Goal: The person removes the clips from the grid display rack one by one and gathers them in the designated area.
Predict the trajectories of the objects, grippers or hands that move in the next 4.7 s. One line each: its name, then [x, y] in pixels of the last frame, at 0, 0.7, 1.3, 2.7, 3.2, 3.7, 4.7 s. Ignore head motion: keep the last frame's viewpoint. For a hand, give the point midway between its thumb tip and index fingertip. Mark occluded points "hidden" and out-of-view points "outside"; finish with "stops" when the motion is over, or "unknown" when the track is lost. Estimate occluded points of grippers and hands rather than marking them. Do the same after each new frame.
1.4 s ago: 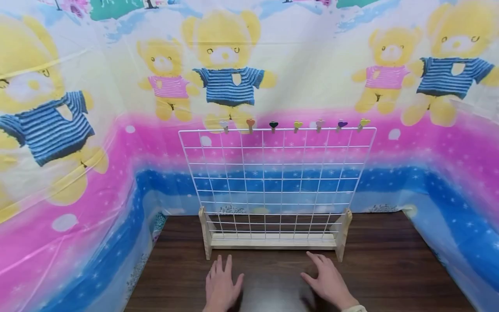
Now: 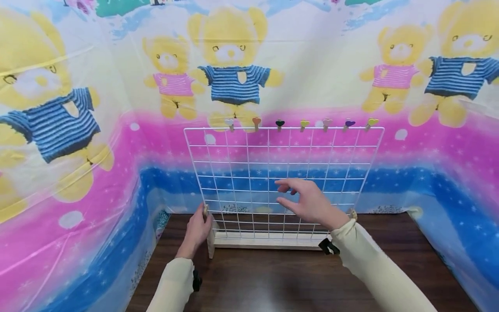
white heart clip: [231, 124] [231, 124] [231, 124] [233, 120] [229, 129] [250, 181] [267, 242]
right hand: [270, 191] [242, 145] [227, 127] [227, 121] [225, 130] [245, 179] [260, 237]

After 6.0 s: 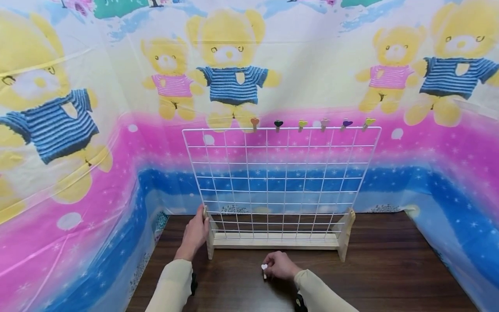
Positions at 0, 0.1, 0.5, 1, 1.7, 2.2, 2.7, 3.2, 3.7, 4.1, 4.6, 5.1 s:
right hand: [259, 264] [259, 265] [256, 265] [256, 264] [257, 257] [257, 234] [253, 193] [248, 146] [248, 126] stops

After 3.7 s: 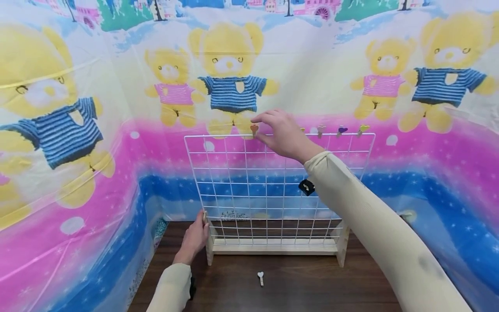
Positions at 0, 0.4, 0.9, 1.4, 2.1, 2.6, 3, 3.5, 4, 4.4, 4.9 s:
orange heart clip: [254, 130] [255, 130] [254, 130] [255, 131] [257, 135] [260, 162] [265, 191] [268, 217] [268, 237] [266, 256] [274, 270]
right hand: [248, 132] [247, 133] [247, 132] [248, 131] [251, 135] [255, 161] [258, 188] [261, 211] [259, 231] [258, 247] [266, 261]

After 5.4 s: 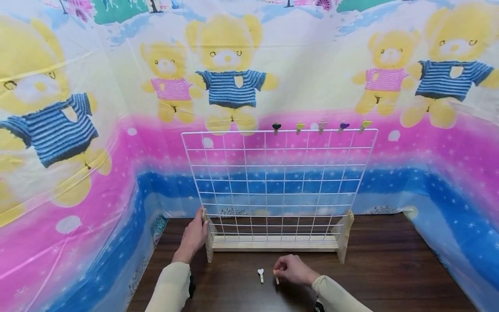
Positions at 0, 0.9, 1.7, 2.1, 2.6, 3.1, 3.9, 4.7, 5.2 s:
right hand: [268, 268] [269, 270] [266, 270] [266, 269] [272, 249] [274, 224] [275, 142] [269, 130] [268, 132]

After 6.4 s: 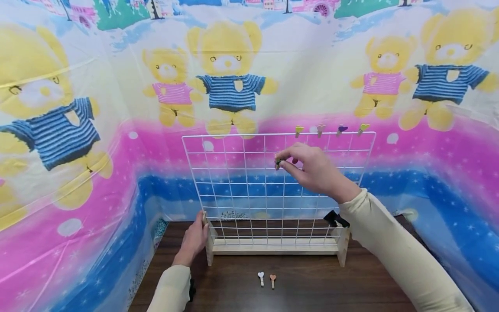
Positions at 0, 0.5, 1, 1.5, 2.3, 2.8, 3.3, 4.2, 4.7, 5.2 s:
dark green heart clip: [278, 164] [281, 193] [282, 223] [284, 245] [286, 262] [284, 274] [283, 278] stops
right hand: [271, 165] [274, 192] [274, 219] [277, 238] [278, 254] [278, 265] [277, 269] [276, 271] [276, 268] [277, 250]

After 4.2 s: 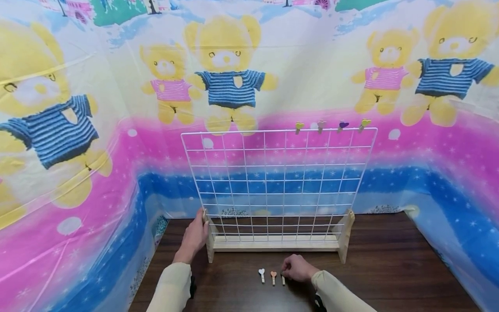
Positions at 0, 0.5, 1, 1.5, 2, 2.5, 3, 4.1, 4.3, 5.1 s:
yellow heart clip: [299, 127] [299, 127] [299, 127] [299, 127] [299, 127] [299, 127] [299, 128] [298, 125] [298, 127] [304, 166]
right hand: [277, 268] [276, 265] [277, 247] [283, 219] [290, 174] [295, 133] [290, 130] [289, 127] [290, 130] [295, 168]

